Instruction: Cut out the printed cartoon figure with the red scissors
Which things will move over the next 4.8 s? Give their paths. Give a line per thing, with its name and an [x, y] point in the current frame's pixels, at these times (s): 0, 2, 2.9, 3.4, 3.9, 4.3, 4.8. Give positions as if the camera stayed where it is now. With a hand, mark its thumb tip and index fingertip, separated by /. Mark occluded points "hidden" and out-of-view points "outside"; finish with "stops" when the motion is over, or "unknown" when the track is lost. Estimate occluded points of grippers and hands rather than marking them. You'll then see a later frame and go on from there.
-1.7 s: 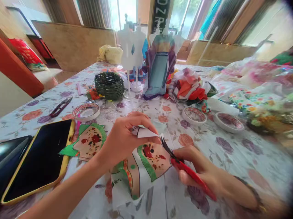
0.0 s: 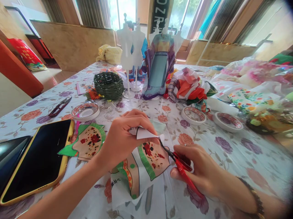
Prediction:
right hand: [165, 165]/[183, 171] [172, 171]/[180, 178] [171, 170]/[184, 185] [173, 172]/[186, 186] [172, 171]/[182, 183] stops

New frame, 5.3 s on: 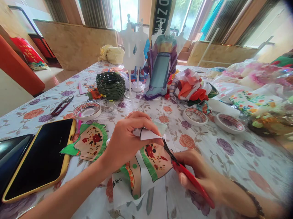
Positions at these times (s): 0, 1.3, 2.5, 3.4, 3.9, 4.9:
red-handled scissors: [182, 170] [182, 135] [204, 127] [183, 138] [170, 148] [193, 123]
white sheet with printed cartoon figure: [144, 163] [145, 157] [152, 142] [146, 158] [142, 157] [147, 151]
left hand: [166, 139]/[161, 138] [155, 131]/[152, 131] [142, 116]/[148, 116] [146, 140]/[147, 139] [149, 138]/[148, 140] [152, 129]/[154, 133]
right hand: [173, 174]/[183, 184] [169, 141]/[172, 138] [184, 127]/[192, 128] [171, 147]/[178, 148] [163, 159]/[167, 153] [175, 129]/[183, 128]

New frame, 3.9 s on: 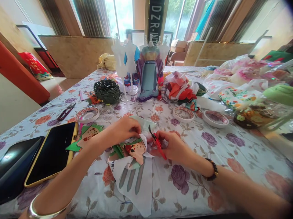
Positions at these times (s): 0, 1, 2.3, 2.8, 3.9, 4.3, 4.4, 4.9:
red-handled scissors: [157, 142] [173, 120] [170, 137] [172, 144] [170, 144] [166, 150] [166, 146] [166, 146]
white sheet with printed cartoon figure: [133, 151] [136, 146] [134, 140] [134, 142] [133, 148] [131, 145] [131, 145] [132, 147]
left hand: [139, 135]/[139, 137] [140, 127]/[142, 130] [134, 115]/[135, 117] [132, 114]/[136, 118] [140, 137]/[141, 139] [139, 130]/[142, 132] [139, 130]/[143, 132] [142, 136]/[147, 137]
right hand: [150, 152]/[154, 147] [158, 125]/[167, 125] [168, 131]/[179, 150] [166, 143]/[183, 154] [165, 146]/[183, 159] [161, 157]/[175, 148] [162, 152]/[174, 146] [162, 154]/[175, 146]

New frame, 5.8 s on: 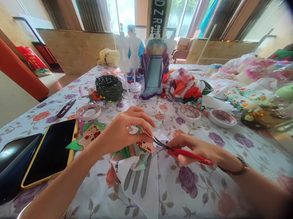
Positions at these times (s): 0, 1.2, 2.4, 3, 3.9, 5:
red-handled scissors: [178, 152] [176, 164] [175, 166] [175, 166] [174, 168] [175, 168]
white sheet with printed cartoon figure: [138, 148] [136, 151] [133, 151] stops
left hand: [153, 139]/[151, 139] [152, 152]/[149, 148] [153, 149]/[151, 149] [151, 150]/[150, 150] stops
right hand: [173, 158]/[190, 162] [172, 174]/[183, 172] [174, 178]/[183, 176] [177, 179]/[183, 177] [171, 177]/[185, 178] [174, 180]/[184, 179]

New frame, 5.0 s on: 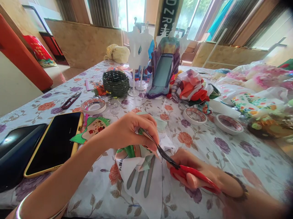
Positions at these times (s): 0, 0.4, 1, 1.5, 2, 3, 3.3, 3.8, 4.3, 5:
left hand: [159, 150]/[158, 149] [158, 150]/[159, 149] [160, 150]/[159, 148] [159, 152]/[160, 148] [159, 155]/[161, 152] [158, 159]/[162, 156] [156, 158]/[162, 155] [156, 157]/[160, 153] [157, 157]/[159, 153] [158, 154]/[156, 148]
right hand: [183, 182]/[190, 182] [184, 183]/[193, 179] [184, 181]/[194, 182] [183, 184]/[193, 184] [179, 193]/[188, 187] [184, 182]/[193, 179] [183, 185]/[194, 179] [185, 186]/[188, 179] [186, 185]/[189, 181] [191, 183]/[190, 180]

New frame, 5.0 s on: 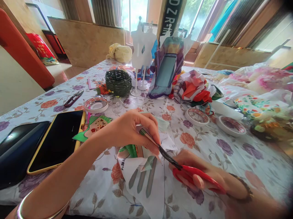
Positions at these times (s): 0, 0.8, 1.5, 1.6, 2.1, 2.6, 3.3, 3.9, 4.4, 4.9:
left hand: [161, 154]/[160, 148] [164, 157]/[162, 147] [162, 153]/[160, 148] [162, 153]/[160, 148] [162, 153]/[161, 148] [162, 153]/[160, 147] [163, 155]/[160, 149] [163, 158]/[161, 150] [163, 157]/[162, 150] [164, 160]/[165, 150]
right hand: [195, 184]/[192, 181] [188, 179]/[196, 181] [192, 183]/[196, 182] [193, 185]/[195, 181] [195, 184]/[195, 180] [189, 182]/[195, 179] [191, 186]/[195, 180] [190, 184]/[196, 182] [194, 187]/[196, 181] [193, 184]/[196, 181]

